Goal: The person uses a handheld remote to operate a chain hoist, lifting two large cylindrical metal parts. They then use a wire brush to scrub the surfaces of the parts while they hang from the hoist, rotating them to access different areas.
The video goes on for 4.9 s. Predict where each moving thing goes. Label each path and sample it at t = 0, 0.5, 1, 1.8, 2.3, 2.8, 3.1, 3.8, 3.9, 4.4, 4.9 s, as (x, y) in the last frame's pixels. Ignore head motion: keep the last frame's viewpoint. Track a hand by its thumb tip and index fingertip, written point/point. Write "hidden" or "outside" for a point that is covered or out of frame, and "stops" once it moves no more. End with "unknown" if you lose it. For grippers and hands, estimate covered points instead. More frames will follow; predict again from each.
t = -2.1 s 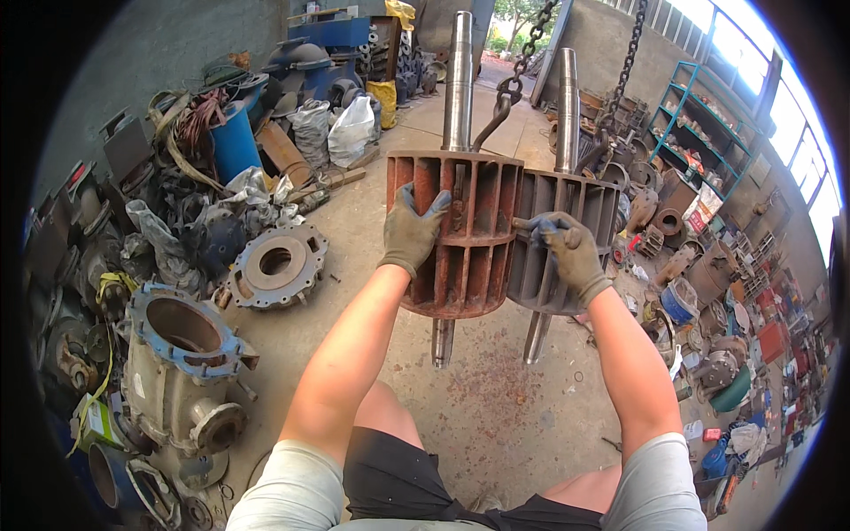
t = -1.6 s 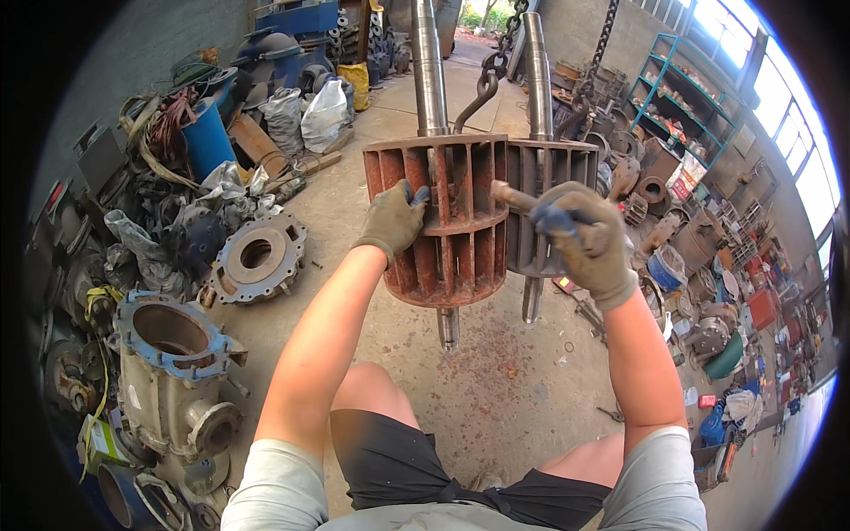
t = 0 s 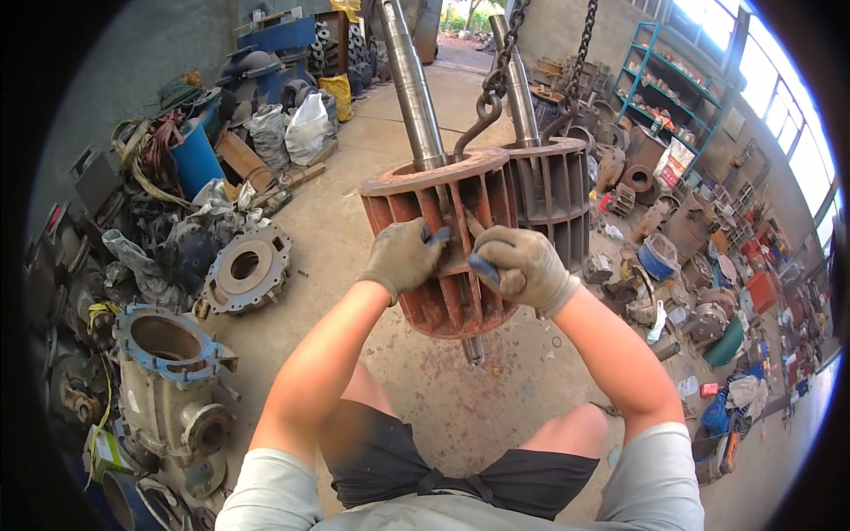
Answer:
rusty red vaned impeller with steel shaft: (445, 239) (436, 234) (429, 230) (426, 227) (428, 231) (434, 227) (440, 234) (432, 249) (435, 247) stops
steel chisel: (486, 243) (471, 229) (482, 226) (467, 245) (485, 291) (477, 270) (501, 316) (483, 291) (496, 314) (486, 297) (482, 291)
left hand: (444, 237)/(420, 241) (437, 230)/(415, 235) (427, 224)/(409, 230) (436, 250)/(414, 242) (445, 264)/(421, 248) (447, 272)/(426, 257) (406, 215)/(392, 192) (454, 183)/(441, 192) (457, 184)/(444, 192) (466, 187)/(455, 192) (464, 186)/(453, 193)
right hand: (480, 276)/(493, 272) (460, 254)/(467, 245) (480, 233)/(485, 230) (515, 275)/(497, 270) (524, 287)/(493, 272) (505, 288)/(486, 276) (497, 325)/(496, 312) (488, 352)/(476, 323) (489, 352)/(477, 326) (480, 351)/(470, 322) (475, 341)/(467, 316)

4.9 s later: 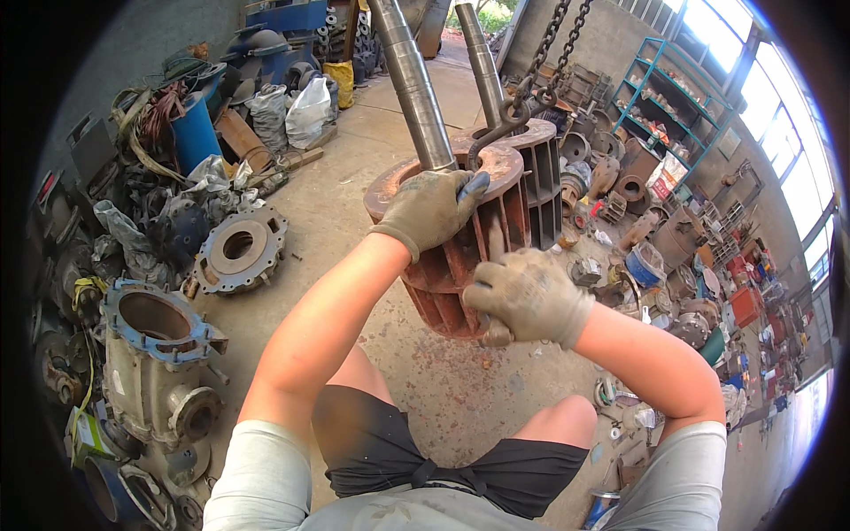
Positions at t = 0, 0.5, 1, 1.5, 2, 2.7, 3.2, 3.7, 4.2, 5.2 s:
steel chisel: (497, 281) (512, 287) (519, 303) (512, 294) (505, 293) (509, 310) (512, 316) (518, 317) (515, 325) (529, 332)
left hand: (486, 181)/(470, 186) (490, 186)/(476, 186) (492, 191)/(476, 190) (490, 188)/(474, 186) (488, 189)/(471, 184) (499, 184)/(478, 184) (506, 187)/(484, 184) (508, 190)/(485, 186) (506, 188)/(480, 194) (338, 375)/(361, 376)
right hand: (487, 328)/(482, 304) (510, 350)/(503, 318) (514, 350)/(510, 332) (511, 344)/(503, 323) (502, 343)/(494, 316) (507, 347)/(499, 320) (504, 342)/(500, 320) (510, 345)/(507, 317) (506, 358)/(499, 330) (522, 362)/(517, 337)

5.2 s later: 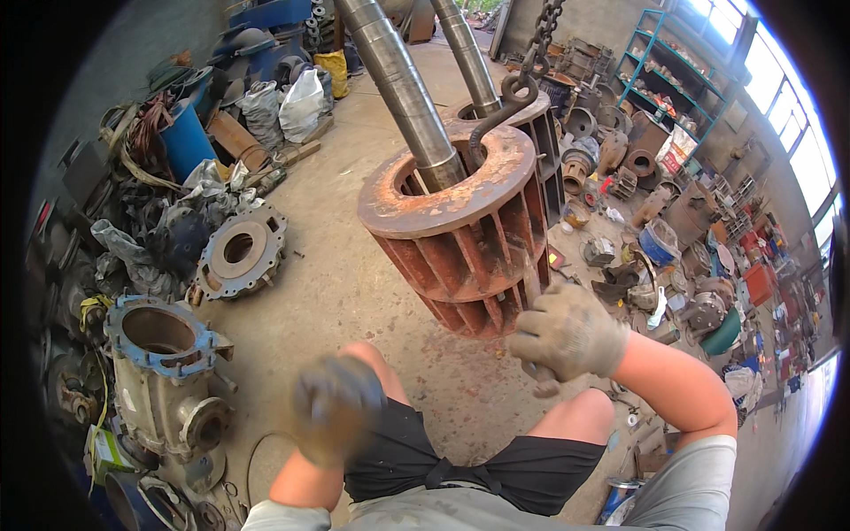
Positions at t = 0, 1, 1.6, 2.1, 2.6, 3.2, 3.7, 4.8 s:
rusty red vaned impeller with steel shaft: (460, 228) (460, 228) (460, 228) (460, 228) (460, 228) (476, 230) (473, 225) (482, 222)
steel chisel: (538, 332) (549, 270) (578, 333) (535, 327) (540, 329) (528, 316) (522, 316) (547, 312)
left hand: (320, 405)/(349, 399) outside (268, 372)/(275, 366) (366, 418)/(359, 418) (476, 447)/(471, 435) (468, 197)/(448, 182) (490, 204)/(466, 195) (517, 225)/(486, 200)
right hand: (531, 365)/(525, 338) (569, 290)/(562, 288) (581, 352)/(571, 347) (537, 334)/(537, 317) (534, 344)/(552, 309) (518, 376)/(521, 354) (511, 354)/(514, 338) (535, 334)/(545, 329)

